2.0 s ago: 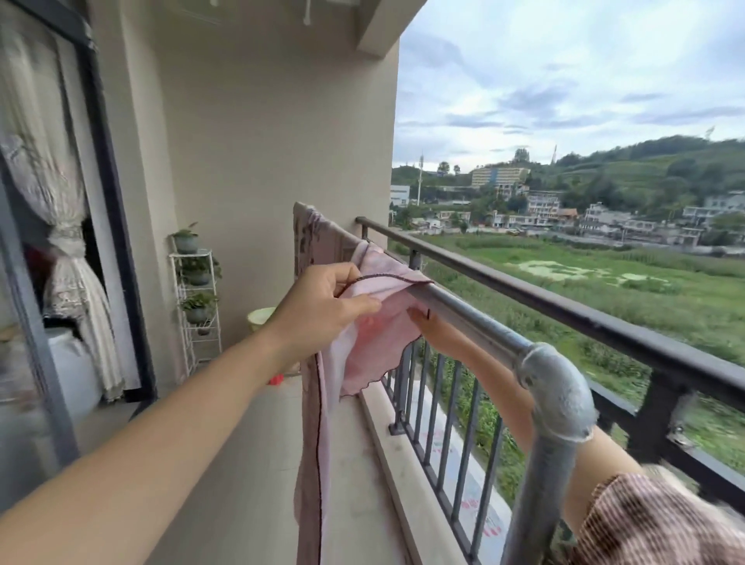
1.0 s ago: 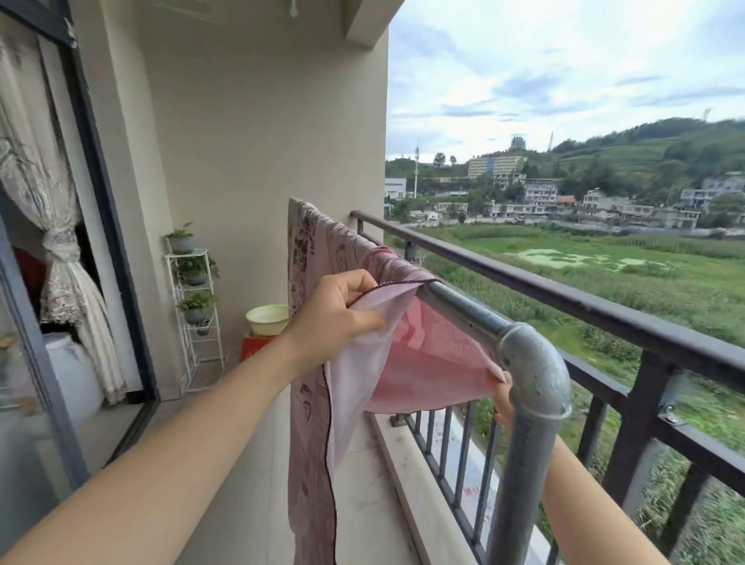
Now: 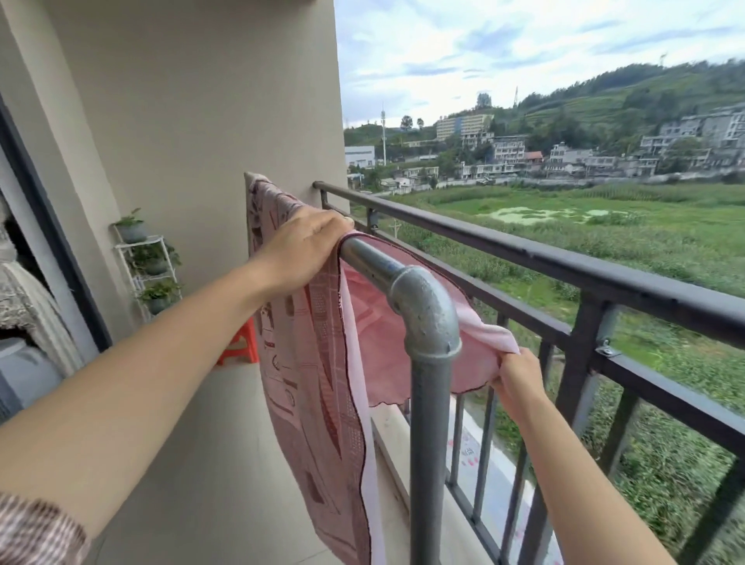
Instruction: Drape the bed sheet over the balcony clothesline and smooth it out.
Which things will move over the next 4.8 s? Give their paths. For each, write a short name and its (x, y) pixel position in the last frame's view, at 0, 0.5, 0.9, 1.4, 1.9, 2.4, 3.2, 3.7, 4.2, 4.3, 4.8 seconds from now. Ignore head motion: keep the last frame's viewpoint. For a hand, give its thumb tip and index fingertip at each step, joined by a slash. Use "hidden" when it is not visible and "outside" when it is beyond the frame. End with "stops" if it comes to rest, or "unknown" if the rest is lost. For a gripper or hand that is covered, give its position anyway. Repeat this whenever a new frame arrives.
pink patterned bed sheet: (320, 355) (304, 360) (224, 323) (223, 302) (254, 313) (291, 441) (190, 402) (182, 368) (166, 388) (158, 394) (407, 304)
left hand: (351, 217)/(354, 243) (348, 218)/(371, 228) (361, 332)/(326, 270) (373, 237)/(381, 223) (253, 350)/(261, 364) (324, 313)/(311, 307) (350, 478)/(359, 453) (313, 385)/(337, 341) outside/(394, 532) outside/(379, 531) (166, 448)/(167, 464)
right hand: (489, 353)/(485, 358) (376, 346)/(402, 304) (345, 247)/(353, 243) (504, 288)/(497, 270) (385, 325)/(388, 330) (539, 303)/(516, 302) (527, 285)/(503, 287) (452, 285)/(441, 272) (501, 370)/(457, 353) (404, 280)/(381, 282) (212, 381)/(210, 385)

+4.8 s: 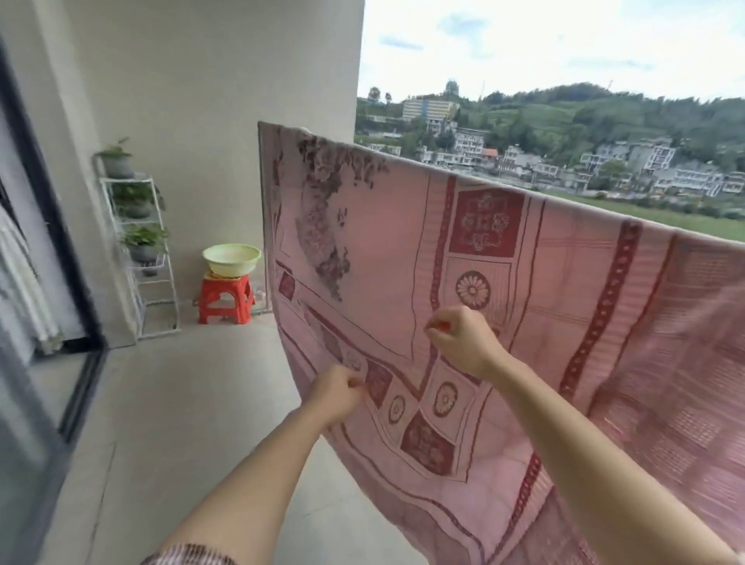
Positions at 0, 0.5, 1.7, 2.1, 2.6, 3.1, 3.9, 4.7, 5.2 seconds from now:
pink patterned bed sheet: (396, 291) (396, 291) (396, 291) (298, 166) (300, 155) (289, 148) (285, 145) (291, 144) (292, 152)
left hand: (358, 389)/(364, 404) (295, 317)/(302, 318) (254, 165)/(253, 166) (274, 132)/(274, 127) (300, 128)/(300, 134) (297, 131)/(302, 124) (294, 129)/(293, 126) (300, 128)/(303, 104) (296, 129)/(292, 126)
right hand: (436, 330)/(425, 334) (341, 297)/(340, 295) (271, 150)/(275, 138) (289, 125)/(292, 131) (309, 143)/(304, 150) (292, 115)/(290, 119) (286, 123)/(287, 128) (296, 100)/(293, 105) (307, 137)/(299, 137)

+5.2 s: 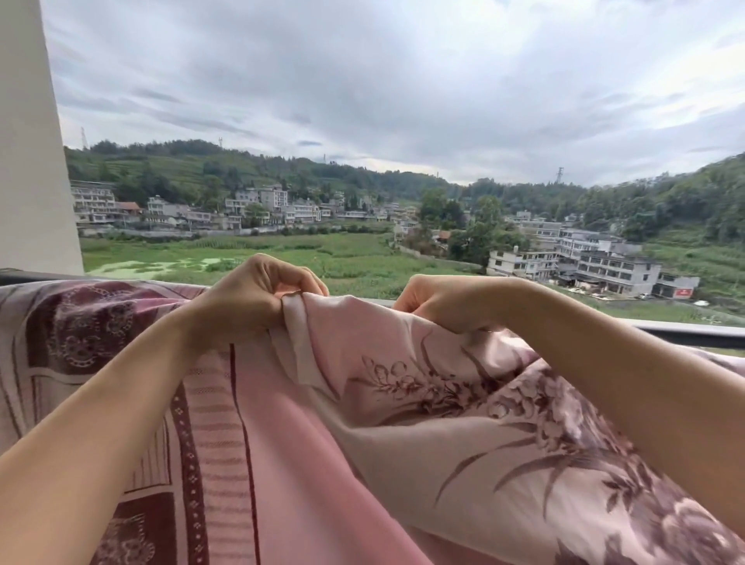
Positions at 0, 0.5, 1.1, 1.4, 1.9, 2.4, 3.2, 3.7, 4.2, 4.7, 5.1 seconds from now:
pink patterned bed sheet: (431, 437) (424, 396) (384, 358) (386, 378) (352, 422) (290, 441) (203, 401) (276, 439) (175, 454) (131, 448) (80, 370)
left hand: (309, 319)/(326, 317) (318, 301)/(340, 249) (309, 235)/(302, 243) (326, 284)/(339, 284) (240, 241)/(241, 242) (114, 290)/(55, 322) outside/(8, 223) (90, 353)/(95, 364) outside outside outside
right hand: (398, 338)/(406, 356) (373, 212)/(372, 220) (403, 183)/(400, 192) (382, 243)/(391, 250) (340, 354)/(338, 373) (153, 306)/(195, 332) (191, 219)/(197, 226) (159, 318)/(197, 331) (109, 303)/(119, 317) (41, 295)/(68, 317) (75, 146)/(91, 181)

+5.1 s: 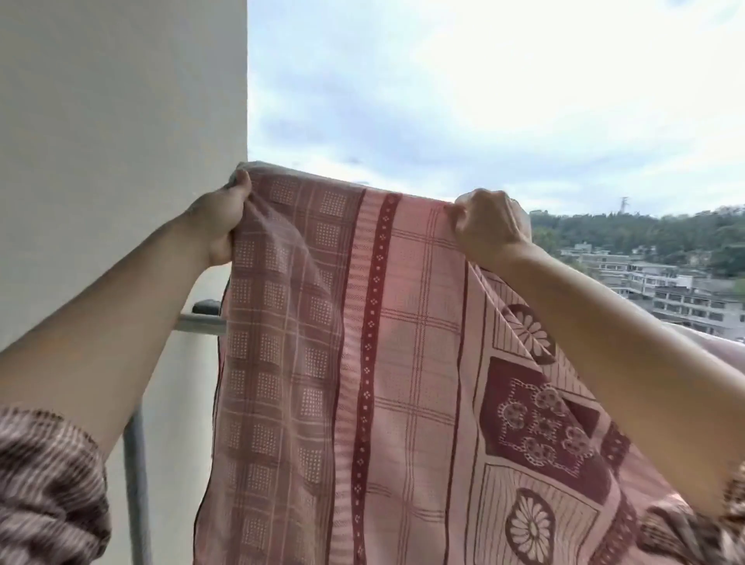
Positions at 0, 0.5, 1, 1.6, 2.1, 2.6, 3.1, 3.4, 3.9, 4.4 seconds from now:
pink patterned bed sheet: (436, 390) (461, 444) (403, 462) (366, 474) (469, 493) (559, 496) (594, 474) (659, 481) outside outside
left hand: (252, 166)/(278, 186) (252, 306)/(254, 313) (208, 280)/(198, 265) (276, 274)/(294, 293) (346, 347)/(360, 355) (482, 339)/(479, 357) (536, 247)/(532, 268) (556, 349)/(550, 317) (582, 263)/(562, 268) (564, 299)/(551, 307)
right hand: (453, 200)/(456, 228) (360, 318)/(385, 350) (349, 310)/(361, 328) (280, 319)/(312, 310) (469, 270)/(443, 273) (518, 239)/(499, 248) (591, 287)/(586, 302) (652, 279)/(621, 286) outside (664, 231)/(660, 233)

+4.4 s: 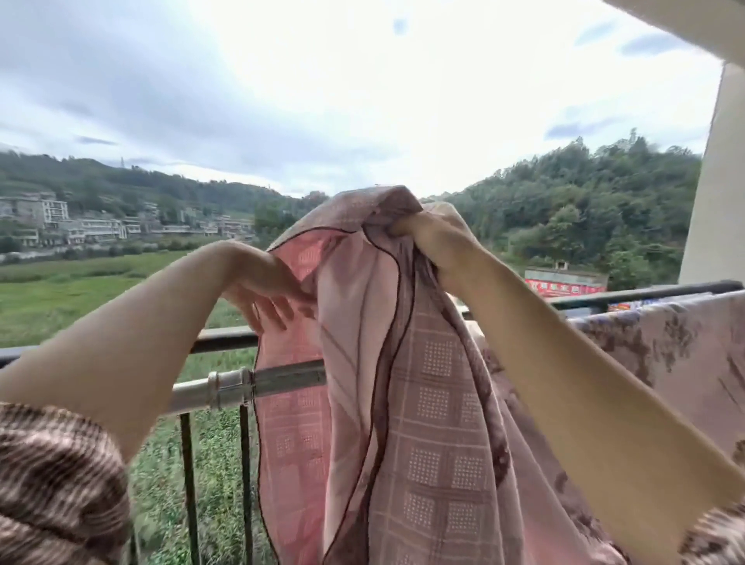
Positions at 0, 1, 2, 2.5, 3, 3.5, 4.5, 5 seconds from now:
pink patterned bed sheet: (466, 402) (351, 444) (144, 488) (197, 532) (439, 509) (501, 449) (498, 426) (598, 469)
left hand: (316, 303)/(308, 310) (177, 255)/(191, 285) outside outside (228, 405)/(235, 359) (356, 298)/(377, 186) (353, 339)/(367, 317) outside/(455, 538)
right hand: (383, 235)/(381, 237) (282, 189)/(279, 220) (133, 125)/(131, 167) (299, 136)/(238, 198) (482, 88)/(407, 145) (429, 259)/(436, 273) (477, 247)/(464, 265) (566, 239)/(563, 263)

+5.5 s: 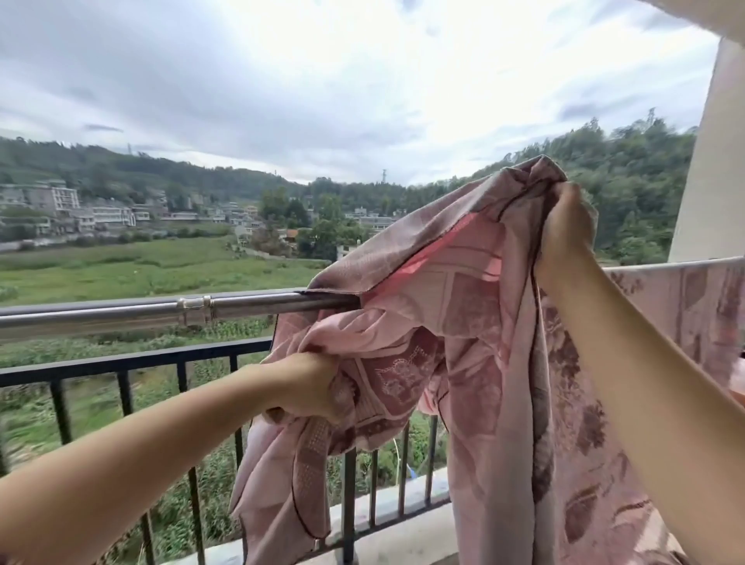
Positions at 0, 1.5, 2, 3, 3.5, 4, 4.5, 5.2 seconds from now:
pink patterned bed sheet: (506, 373) (441, 378) (446, 317) (415, 384) (386, 364) (23, 486) outside outside
left hand: (341, 420)/(336, 383) (298, 287)/(288, 273) (331, 301)/(349, 288) (241, 221)/(254, 218) outside/(2, 186) outside outside outside
right hand: (549, 191)/(540, 195) (319, 287)/(320, 273) (394, 117)/(402, 120) (311, 279)/(349, 291) (116, 292)/(122, 312) outside outside outside

